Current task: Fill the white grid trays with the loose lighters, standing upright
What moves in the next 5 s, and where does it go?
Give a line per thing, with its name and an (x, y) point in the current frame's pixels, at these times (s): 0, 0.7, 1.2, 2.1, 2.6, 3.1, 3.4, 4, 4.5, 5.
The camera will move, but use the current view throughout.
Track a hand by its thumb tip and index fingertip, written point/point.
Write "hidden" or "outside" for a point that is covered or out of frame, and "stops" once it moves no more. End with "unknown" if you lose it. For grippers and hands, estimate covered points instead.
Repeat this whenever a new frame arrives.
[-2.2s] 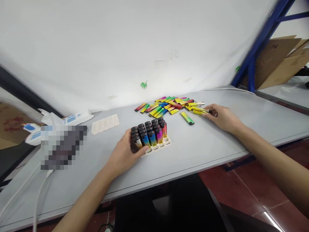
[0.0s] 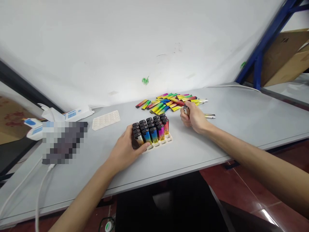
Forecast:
silver and gold lighter: (186, 111) (175, 121) (170, 129) (165, 128) stops
green and gold lighter: hidden hidden hidden hidden (185, 107) (187, 109) (186, 113) (192, 110) (192, 110) (179, 121)
left hand: (148, 142)/(139, 131) (148, 142)/(139, 130) (148, 142)/(139, 129) (148, 142)/(139, 130) (148, 142)/(139, 130) (148, 141)/(138, 129) (147, 140)/(134, 119) (147, 140)/(133, 119) (147, 141)/(133, 120) (142, 144)/(132, 118)
right hand: (184, 100)/(189, 116) (175, 117)/(179, 122) (172, 127)/(176, 123) (178, 115)/(184, 121) (182, 111)/(186, 110) (183, 102)/(180, 108) (180, 106)/(178, 111) (187, 100)/(194, 115) (188, 99)/(195, 114) (174, 118)/(176, 120)

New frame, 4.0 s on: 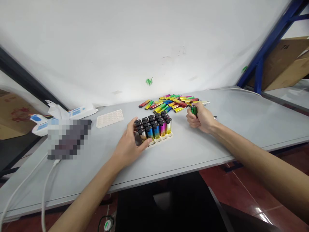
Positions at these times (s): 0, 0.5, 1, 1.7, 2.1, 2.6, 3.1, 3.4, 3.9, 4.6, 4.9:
green and gold lighter: (194, 111) (195, 111) (181, 121) (141, 141) (140, 140) (138, 142) (140, 141) (139, 139) (142, 136) stops
silver and gold lighter: (208, 118) (208, 118) (208, 118) (208, 118) (208, 118) (208, 118) (207, 117) (203, 117) (188, 104) (186, 108) (186, 108)
left hand: (150, 139)/(137, 118) (151, 139)/(137, 119) (145, 142)/(136, 117) (150, 146)/(137, 116) (152, 143)/(137, 117) (149, 141)/(135, 116) (149, 142)/(136, 115) (147, 140)/(137, 116) (149, 141)/(137, 116) (152, 143)/(150, 127) (148, 138)/(151, 127)
right hand: (190, 101)/(197, 115) (191, 100)/(198, 115) (178, 117)/(180, 120) (146, 142)/(146, 136) (145, 141)/(149, 137) (165, 138)/(165, 138) (214, 120)/(215, 117) (208, 120)/(213, 118) (187, 93)/(185, 96) (187, 98)/(182, 111) (183, 100)/(186, 108)

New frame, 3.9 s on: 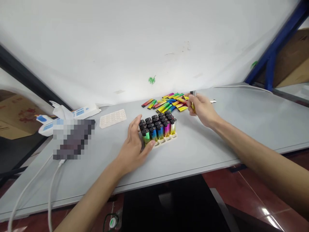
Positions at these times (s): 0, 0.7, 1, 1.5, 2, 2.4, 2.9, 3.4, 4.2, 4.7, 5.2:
silver and gold lighter: (193, 103) (192, 107) (193, 107) (193, 111) (193, 110) (194, 110) (186, 122) (157, 138) (152, 135) stops
red and gold lighter: (182, 101) (182, 101) (182, 101) (182, 101) (182, 101) (182, 101) (182, 101) (182, 101) (186, 103) stops
left hand: (153, 141)/(141, 116) (156, 144)/(154, 127) (152, 139)/(155, 128) (152, 137)/(153, 129) (149, 137)/(153, 132) (148, 137)/(152, 131) (155, 141)/(140, 115) (160, 147)/(141, 116) (156, 143)/(141, 115) (156, 141)/(139, 115) (155, 140)/(140, 116)
right hand: (192, 91)/(191, 95) (192, 96)/(187, 111) (188, 98)/(191, 107) (193, 94)/(190, 112) (191, 99)/(195, 113) (191, 100)/(196, 114) (182, 113)/(185, 121) (158, 142)/(157, 136) (176, 93)/(181, 100) (190, 102)/(193, 100) (185, 94)/(184, 102)

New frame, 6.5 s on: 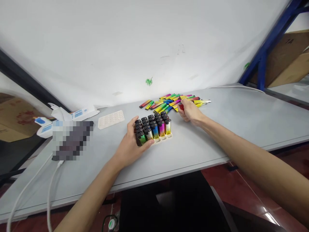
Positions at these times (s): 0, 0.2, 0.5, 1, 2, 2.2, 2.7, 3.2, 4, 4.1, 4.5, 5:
red and gold lighter: (182, 108) (182, 108) (182, 106) (179, 115) (156, 134) stops
silver and gold lighter: (203, 102) (203, 102) (203, 102) (203, 102) (203, 102) (202, 100) (198, 97) (195, 142) (186, 113) (179, 109) (183, 113) (189, 105)
right hand: (179, 100)/(184, 111) (179, 100)/(184, 110) (180, 94)/(179, 109) (177, 104)/(177, 108) (163, 115)/(165, 113) (191, 97)/(192, 94) (197, 97)/(198, 96) (183, 99)/(185, 106) (183, 114)/(183, 113) (179, 108)/(179, 104) (179, 103)/(177, 104) (187, 95)/(185, 104)

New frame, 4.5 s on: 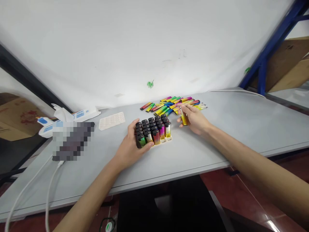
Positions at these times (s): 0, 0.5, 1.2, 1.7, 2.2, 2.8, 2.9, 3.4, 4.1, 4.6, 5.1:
silver and gold lighter: (184, 116) (190, 109) (188, 111) (188, 111) (177, 127) (165, 134) stops
silver and gold lighter: hidden hidden hidden hidden hidden (198, 109) (198, 109) (198, 109) (200, 107) (196, 102) (197, 105)
right hand: (180, 106)/(178, 107) (188, 99)/(186, 107) (188, 99)/(193, 114) (188, 98)/(187, 115) (178, 120)/(177, 119) (167, 133)/(169, 127) (167, 134)/(169, 127) (167, 134)/(168, 128) (191, 109)/(207, 107) (192, 108)/(193, 97) unknown

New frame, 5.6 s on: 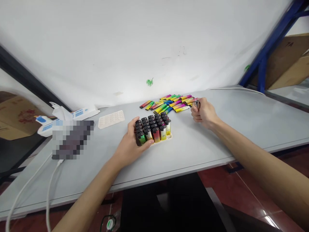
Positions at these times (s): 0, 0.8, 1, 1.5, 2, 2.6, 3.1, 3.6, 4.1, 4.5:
white grid tray with upright lighters: (154, 133) (154, 133) (154, 133) (154, 133) (154, 133) (154, 133) (153, 132) (128, 116) (113, 113) (115, 110)
empty white grid tray: (112, 119) (112, 119) (112, 119) (112, 119) (112, 119) (112, 119) (111, 119) (114, 144) (147, 135) (165, 132)
green and gold lighter: (142, 139) (142, 139) (142, 139) (142, 139) (142, 139) (142, 139) (138, 136) (116, 117) (102, 113) (104, 111)
silver and gold lighter: (149, 135) (149, 135) (149, 135) (149, 135) (149, 135) (149, 135) (145, 135) (121, 116) (107, 113) (109, 111)
red and gold lighter: (156, 134) (156, 134) (156, 134) (156, 134) (156, 134) (155, 134) (153, 134) (126, 116) (112, 111) (114, 110)
silver and gold lighter: (163, 132) (163, 132) (163, 132) (163, 132) (163, 132) (163, 132) (160, 131) (132, 114) (118, 111) (119, 109)
silver and gold lighter: (198, 106) (186, 114) (180, 122) (171, 128) (170, 131) (169, 131) (166, 130) (137, 112) (122, 109) (124, 108)
left hand: (152, 139)/(138, 117) (151, 140)/(138, 117) (152, 140)/(138, 117) (152, 140)/(139, 117) (152, 140)/(139, 117) (151, 140)/(138, 117) (125, 124)/(121, 116) (131, 148)/(129, 145) (164, 142)/(161, 137) (178, 140)/(174, 128)
right hand: (195, 96)/(200, 109) (186, 103)/(184, 112) (181, 117)/(182, 121) (176, 125)/(175, 124) (170, 132)/(174, 131) (169, 135)/(172, 127) (158, 138)/(159, 118) (132, 121)/(139, 107) (123, 113)/(129, 100) (182, 101)/(181, 96)

